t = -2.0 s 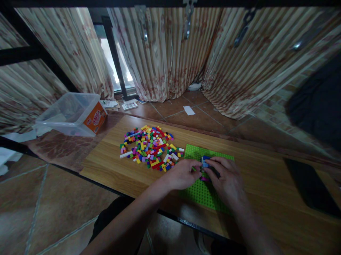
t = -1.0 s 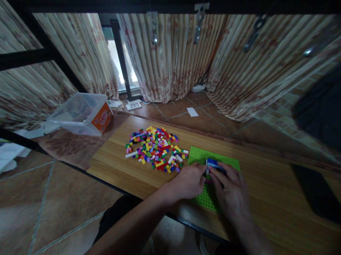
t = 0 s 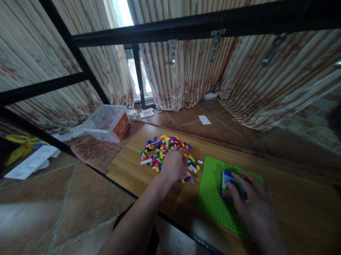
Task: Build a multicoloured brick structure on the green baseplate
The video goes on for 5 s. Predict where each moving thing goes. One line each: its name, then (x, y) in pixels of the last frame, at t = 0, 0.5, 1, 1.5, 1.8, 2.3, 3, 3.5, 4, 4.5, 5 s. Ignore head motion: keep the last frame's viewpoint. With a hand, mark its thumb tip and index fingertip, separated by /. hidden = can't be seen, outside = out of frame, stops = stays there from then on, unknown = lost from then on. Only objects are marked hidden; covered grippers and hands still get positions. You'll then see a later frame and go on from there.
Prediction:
small blue brick: hidden hidden hidden hidden hidden hidden (219, 177) (224, 179) (230, 181) (222, 183) (226, 192)
small pink brick: hidden hidden hidden hidden hidden hidden (215, 174) (220, 178) (221, 181) (218, 180) (222, 178)
left hand: (185, 158)/(187, 155) (163, 153)/(160, 155) (158, 156)/(162, 152) (156, 156)/(161, 148) (159, 158)/(162, 154) (161, 155)/(164, 154) (217, 180)/(217, 177) (229, 188)/(225, 182) (228, 188)/(227, 187) (226, 186)/(221, 183) (230, 183)/(224, 180)
right hand: (230, 186)/(231, 176) (223, 184)/(226, 172) (223, 183)/(223, 172) (224, 183)/(224, 172) (224, 182)/(224, 172) (227, 181)/(226, 172) (255, 178)/(246, 174) (228, 183)/(223, 178) (224, 181)/(221, 178) (223, 177)/(221, 179) (229, 172)/(217, 176)

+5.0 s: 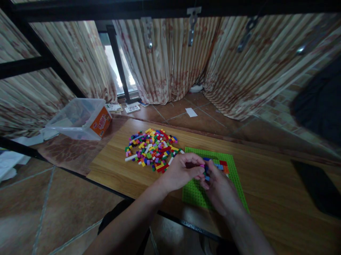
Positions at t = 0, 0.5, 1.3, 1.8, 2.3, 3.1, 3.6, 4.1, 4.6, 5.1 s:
small blue brick: (207, 178) (192, 176) (169, 164) hidden hidden hidden hidden hidden hidden hidden
long red brick: hidden hidden hidden (160, 169) (171, 161) (188, 169) (233, 166) (219, 170) stops
left hand: (210, 170)/(205, 168) (165, 134)/(166, 138) (146, 132)/(149, 137) (149, 132)/(151, 136) (172, 151)/(172, 158) (197, 158)/(188, 170) (182, 148)/(173, 158) (169, 154)/(172, 152) (166, 154)/(168, 149) (198, 174)/(202, 172)
right hand: (209, 160)/(200, 164) (185, 163)/(183, 162) (165, 164)/(163, 160) (157, 172)/(163, 164) (168, 165)/(171, 153) (193, 163)/(192, 166) (238, 165)/(236, 162) (228, 173)/(224, 172) (221, 180)/(219, 180) (217, 177)/(216, 182)

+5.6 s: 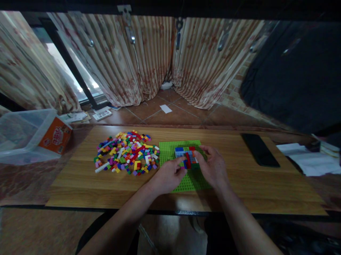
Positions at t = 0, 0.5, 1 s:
right hand: (196, 152)/(199, 148) (189, 153)/(195, 147) (195, 159)/(196, 152)

